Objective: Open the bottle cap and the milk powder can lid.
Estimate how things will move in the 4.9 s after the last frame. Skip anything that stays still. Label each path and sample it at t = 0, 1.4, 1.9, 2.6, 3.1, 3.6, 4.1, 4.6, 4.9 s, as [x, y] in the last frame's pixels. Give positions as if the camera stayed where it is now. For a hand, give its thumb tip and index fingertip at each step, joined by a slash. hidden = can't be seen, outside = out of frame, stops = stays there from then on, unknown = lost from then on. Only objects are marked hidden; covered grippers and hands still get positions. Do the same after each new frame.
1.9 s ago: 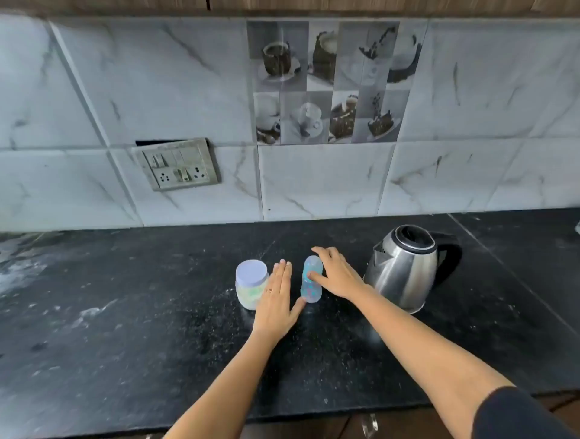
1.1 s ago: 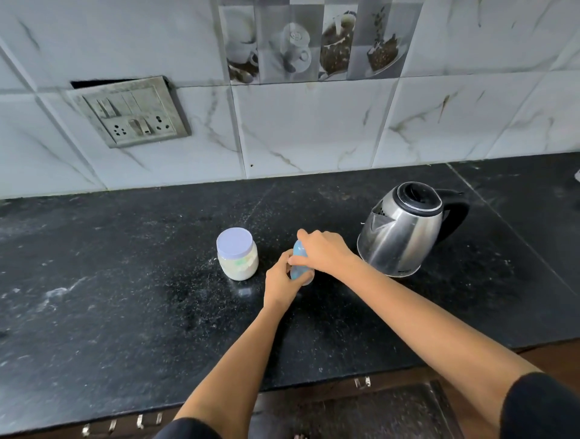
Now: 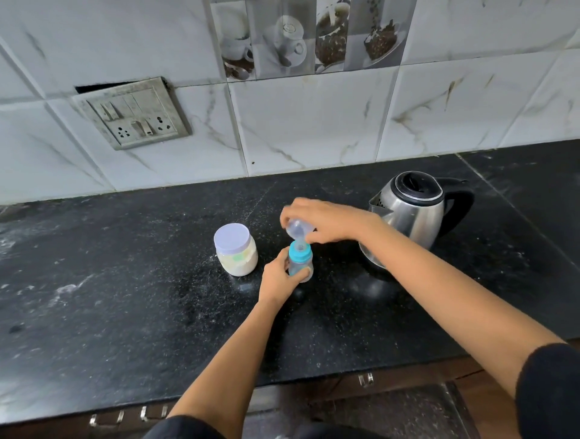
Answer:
clear plastic bottle cap: [299, 229] [356, 282] stops
blue bottle ring with nipple: [300, 253] [298, 251] [295, 249] [298, 251] [342, 237] [367, 274] [357, 277] stops
left hand: [309, 271]/[295, 246] [306, 273]/[297, 251] [305, 273]/[296, 249] [306, 276]/[296, 251] [309, 275]/[297, 253] [314, 271]/[300, 250] [293, 283]/[265, 265] [248, 268]/[206, 248] [249, 267]/[227, 241]
right hand: [306, 236]/[287, 227] [286, 264]/[297, 242] [304, 258]/[294, 238] [305, 266]/[295, 241] [337, 252]/[338, 227] [363, 287]/[356, 264] [347, 290]/[342, 259] [243, 252]/[250, 228] [209, 250]/[233, 225]

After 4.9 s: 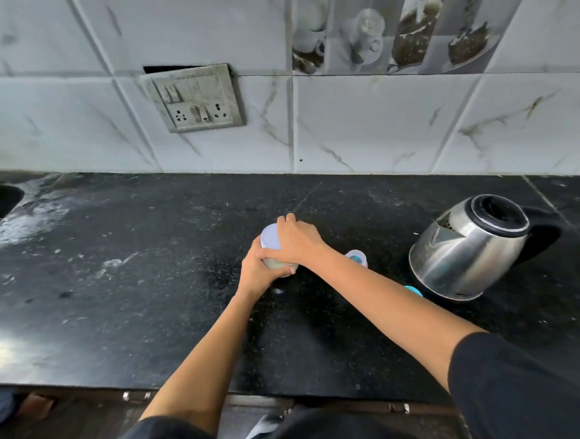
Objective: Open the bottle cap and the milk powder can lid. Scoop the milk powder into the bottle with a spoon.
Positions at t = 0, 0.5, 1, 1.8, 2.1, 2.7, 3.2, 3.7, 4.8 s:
lavender jar lid: [275, 237] [272, 239] [279, 239] [312, 219] [320, 237] stops
left hand: [295, 271]/[274, 240] [293, 263]/[270, 235] [293, 264]/[279, 231] [289, 269]/[276, 228] [290, 258]/[276, 227] stops
right hand: [258, 249]/[283, 225] [267, 253]/[276, 234] [292, 250]/[258, 238] [313, 235]/[318, 209] [328, 254]/[325, 230] [282, 228]/[284, 230] [282, 235]/[282, 236] [275, 231]/[274, 232] [300, 223]/[302, 223]

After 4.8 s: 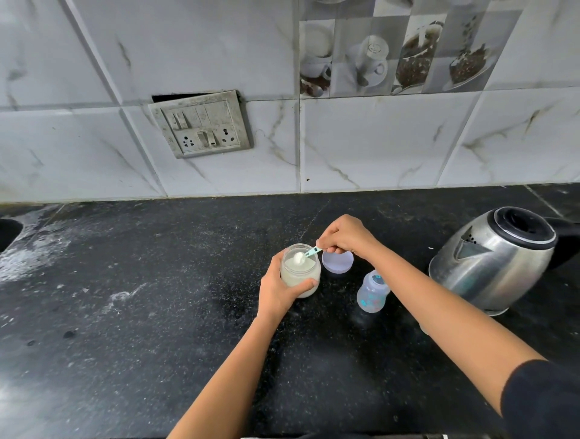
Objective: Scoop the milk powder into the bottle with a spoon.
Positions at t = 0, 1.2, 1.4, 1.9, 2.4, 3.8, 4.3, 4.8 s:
small mint green scoop: [308, 253] [311, 257] [310, 253] [313, 253] [315, 253] [394, 273] [398, 277] [389, 280]
left hand: [315, 282]/[292, 251] [317, 284]/[293, 252] [316, 283]/[293, 252] [316, 284]/[293, 253] [317, 284]/[293, 254] [392, 305]/[381, 277] [397, 304]/[390, 275] [396, 301]/[386, 274]
right hand: [318, 245]/[321, 244] [326, 245]/[325, 246] [326, 243]/[325, 244] [328, 242]/[326, 242] [331, 243]/[330, 242] [416, 266]/[414, 267] [416, 266]/[412, 269] [405, 281]/[401, 278]

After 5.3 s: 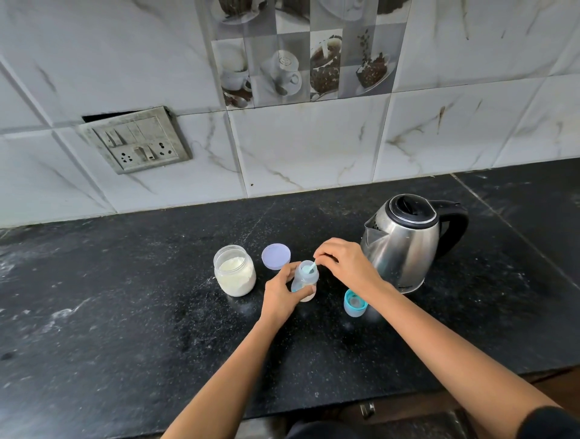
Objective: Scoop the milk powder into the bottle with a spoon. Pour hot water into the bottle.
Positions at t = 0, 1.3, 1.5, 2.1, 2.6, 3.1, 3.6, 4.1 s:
small mint green scoop: [311, 268] [236, 258] stops
steel electric kettle: [405, 243] [405, 243] [405, 243] [405, 243] [405, 243] [398, 245] [380, 244] [371, 243]
left hand: [314, 290]/[304, 266] [239, 273]/[211, 251] [238, 273]/[212, 252] [286, 274]/[254, 245] [320, 291]/[296, 266] [318, 285]/[304, 264] [318, 282]/[306, 261] [316, 283]/[307, 260]
right hand: [319, 257]/[316, 257] [238, 242]/[237, 243] [233, 251]/[236, 247] [341, 207]/[334, 209] [434, 204]/[442, 198] [446, 194]/[447, 220] [421, 186]/[422, 211] [380, 180]/[385, 198]

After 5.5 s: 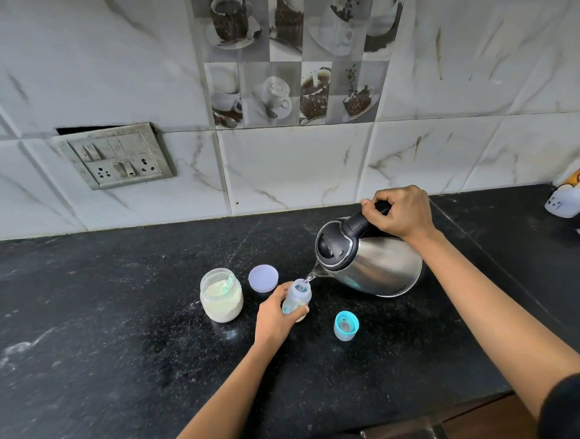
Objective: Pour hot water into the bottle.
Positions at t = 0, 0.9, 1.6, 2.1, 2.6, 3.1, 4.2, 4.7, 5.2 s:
steel electric kettle: [368, 257] [370, 254] [372, 255] [367, 256] [365, 256] [364, 256] [369, 265] [384, 268] [387, 264]
right hand: [366, 196]/[376, 212] [368, 192]/[379, 209] [369, 194]/[382, 211] [363, 195]/[377, 212] [360, 195]/[376, 212] [360, 196]/[374, 213] [408, 209]/[402, 229] [436, 223]/[443, 251] [366, 310]/[361, 297]

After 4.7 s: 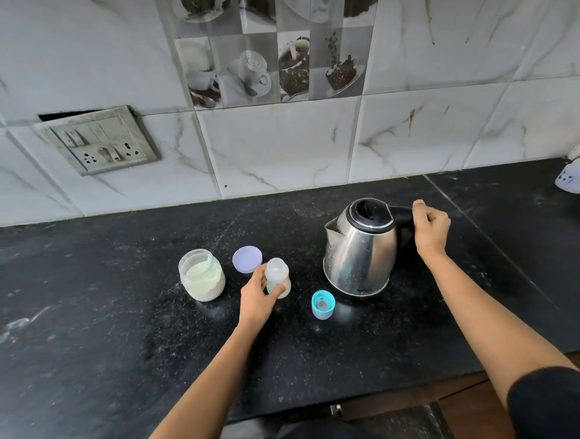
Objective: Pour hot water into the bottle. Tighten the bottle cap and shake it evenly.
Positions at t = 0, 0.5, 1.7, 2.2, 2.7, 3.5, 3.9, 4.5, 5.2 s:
blue bottle ring with nipple: [324, 301] [324, 301] [322, 301] [324, 307] [327, 307] [327, 268] [279, 262] [271, 270] [271, 271]
clear baby bottle: [277, 277] [278, 278] [272, 283] [272, 282] [270, 284] stops
left hand: [284, 287]/[272, 265] [286, 285]/[272, 266] [279, 291]/[269, 271] [277, 292]/[268, 271] [317, 334]/[305, 298] [318, 335]/[304, 298] [274, 303]/[249, 275] [275, 295]/[268, 274] [276, 296]/[268, 272]
right hand: [415, 199]/[420, 228] [334, 289]/[331, 275] [318, 315]/[312, 299] [318, 320]/[316, 305] [318, 319]/[313, 297] [323, 275]/[331, 258] [274, 277]/[274, 254] [264, 286]/[267, 262] [277, 283]/[278, 264]

